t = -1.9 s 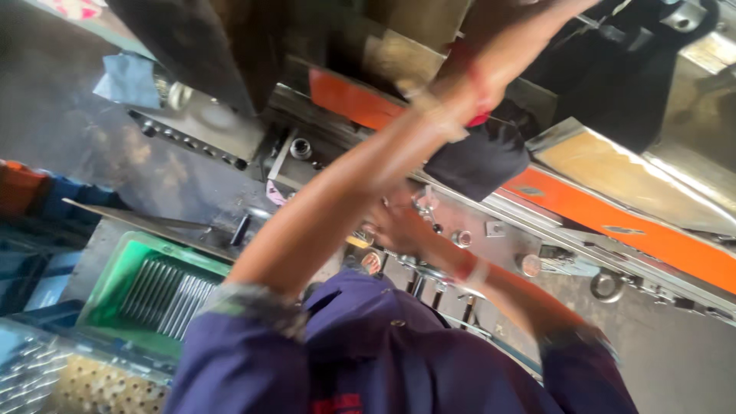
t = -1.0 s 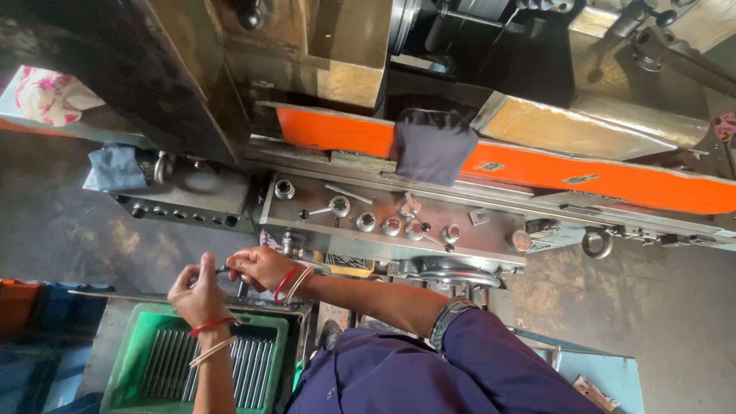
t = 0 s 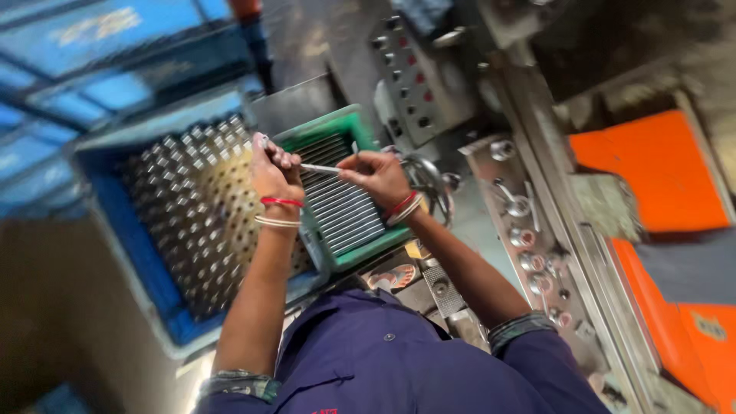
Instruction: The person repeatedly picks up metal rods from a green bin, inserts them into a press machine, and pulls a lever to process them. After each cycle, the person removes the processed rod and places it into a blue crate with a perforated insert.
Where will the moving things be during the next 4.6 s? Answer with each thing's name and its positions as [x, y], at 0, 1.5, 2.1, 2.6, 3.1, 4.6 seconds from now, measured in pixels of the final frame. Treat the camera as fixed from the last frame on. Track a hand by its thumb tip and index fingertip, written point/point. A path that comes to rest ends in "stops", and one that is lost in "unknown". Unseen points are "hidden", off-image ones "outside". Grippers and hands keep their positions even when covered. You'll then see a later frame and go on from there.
steel rod: hidden hidden [250, 166] [347, 197] [387, 205] [392, 231]
small metal clamp collar: [269, 146] hidden [209, 154] [313, 181] [370, 177] [378, 207]
left hand: [252, 132]/[266, 148] [202, 152]/[188, 169] [235, 151]/[228, 153] [313, 151]/[319, 164] [390, 170]/[387, 169] [413, 217]/[401, 220]
right hand: [345, 175]/[342, 169] [350, 165]/[349, 163] [347, 163]/[346, 161] [374, 212]/[377, 214] [393, 240]/[406, 238] [404, 267]/[400, 255]

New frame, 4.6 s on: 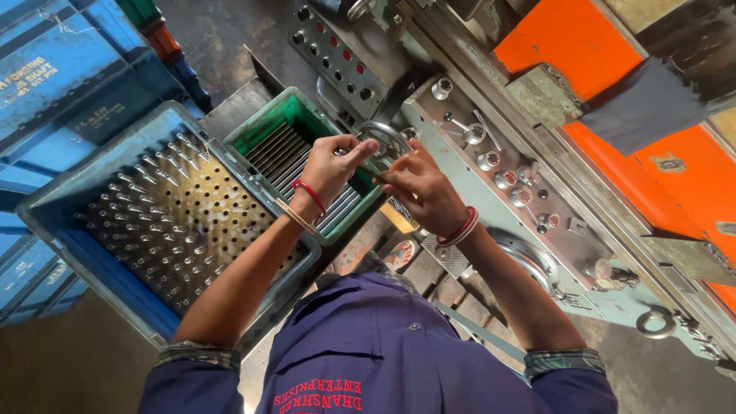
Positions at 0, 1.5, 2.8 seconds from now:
steel rod: [361, 164] [471, 47] [678, 94]
left hand: [375, 145]/[368, 158] outside outside
right hand: [382, 190]/[376, 181] [683, 290]/[697, 291] outside

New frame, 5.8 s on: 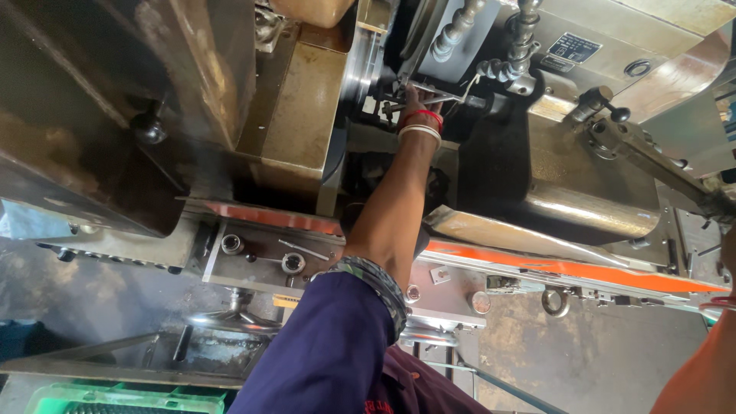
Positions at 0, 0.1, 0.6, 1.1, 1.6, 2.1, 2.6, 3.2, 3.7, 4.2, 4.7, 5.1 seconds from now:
steel rod: [428, 102] [427, 102] [423, 102] [423, 102] [436, 76] [95, 262] [80, 396] outside outside outside hidden hidden
small metal clamp collar: [391, 109] [390, 109] [390, 110] [390, 110] [262, 175] [18, 298] outside outside outside outside outside outside
small hex key: hidden hidden hidden hidden hidden hidden [67, 399] outside outside outside outside outside
long metal machine lever: hidden hidden [654, 175] [673, 178] hidden hidden hidden hidden hidden hidden hidden hidden
left hand: [400, 70]/[417, 67] [400, 71]/[416, 67] [401, 77]/[405, 71] [400, 71]/[404, 65] [458, 75]/[460, 64] [60, 272]/[52, 261] [26, 389]/[54, 396] outside outside outside outside outside

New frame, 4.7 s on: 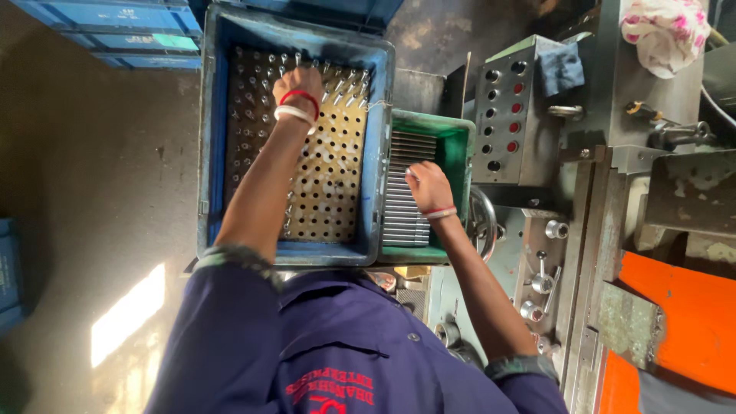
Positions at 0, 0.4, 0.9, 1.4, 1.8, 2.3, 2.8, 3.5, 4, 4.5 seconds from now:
steel rod: hidden [328, 78] [423, 199] [461, 239] [467, 252] [475, 267] [402, 207] [558, 216] outside [691, 407]
small metal clamp collar: [304, 141] [349, 151] [405, 162] [457, 205] [453, 222] [472, 240] [412, 163] hidden hidden hidden
small hex key: [409, 171] [435, 182] hidden hidden hidden [478, 282] [482, 337] hidden hidden hidden
left hand: [318, 75]/[314, 73] [341, 75]/[317, 72] [411, 147]/[408, 165] [480, 210]/[476, 209] [481, 235]/[466, 243] [502, 252]/[476, 261] [426, 140]/[423, 150] [622, 180]/[618, 185] outside outside
right hand: [405, 172]/[409, 172] [428, 186]/[435, 182] [443, 224]/[444, 226] [450, 266]/[457, 268] [475, 287]/[480, 282] [480, 290]/[468, 313] [488, 342]/[470, 359] outside outside outside

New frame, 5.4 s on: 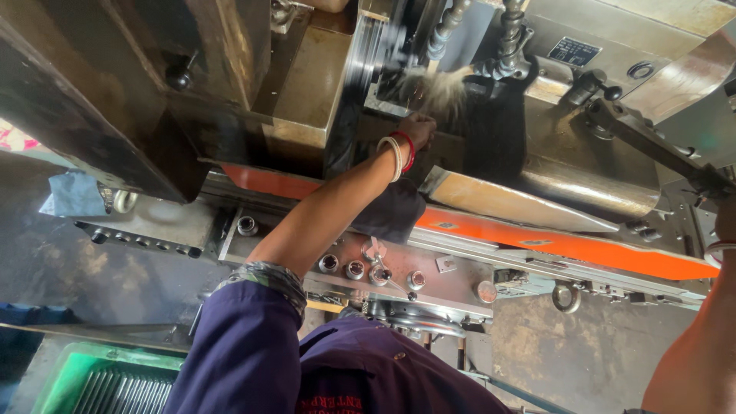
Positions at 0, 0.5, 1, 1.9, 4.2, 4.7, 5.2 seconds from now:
steel rod: hidden hidden [441, 76] [441, 76] [432, 78] [423, 87] [355, 99]
steel rod: hidden hidden [437, 140] [441, 121] [429, 78] [443, 78] hidden
small metal clamp collar: hidden hidden [409, 65] [409, 65] [391, 82] [391, 82] [293, 192]
left hand: [446, 114]/[444, 113] [443, 115]/[441, 113] [451, 67]/[452, 79] [435, 42]/[443, 59] [410, 55]/[410, 54] [416, 58]/[414, 55] [414, 81]/[409, 74]

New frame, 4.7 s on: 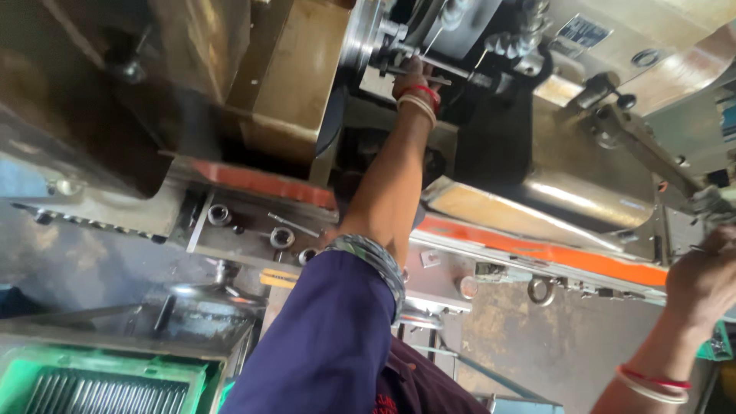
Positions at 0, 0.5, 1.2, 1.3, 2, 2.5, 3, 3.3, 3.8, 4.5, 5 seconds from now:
steel rod: [423, 78] [357, 114] [130, 399] [121, 411] outside outside outside hidden hidden hidden hidden
small metal clamp collar: [389, 71] [272, 193] [116, 355] [108, 363] outside outside outside outside outside outside outside
small hex key: hidden hidden [122, 350] [118, 355] outside hidden hidden hidden outside hidden hidden
left hand: [415, 41]/[413, 37] [427, 90]/[417, 74] [107, 325]/[108, 351] [101, 333]/[105, 359] [37, 395]/outside outside outside outside outside outside outside
right hand: [716, 248]/[721, 252] [274, 296]/[266, 277] [114, 342]/[116, 346] [111, 350]/[114, 359] [79, 412]/[78, 413] outside outside outside outside outside outside

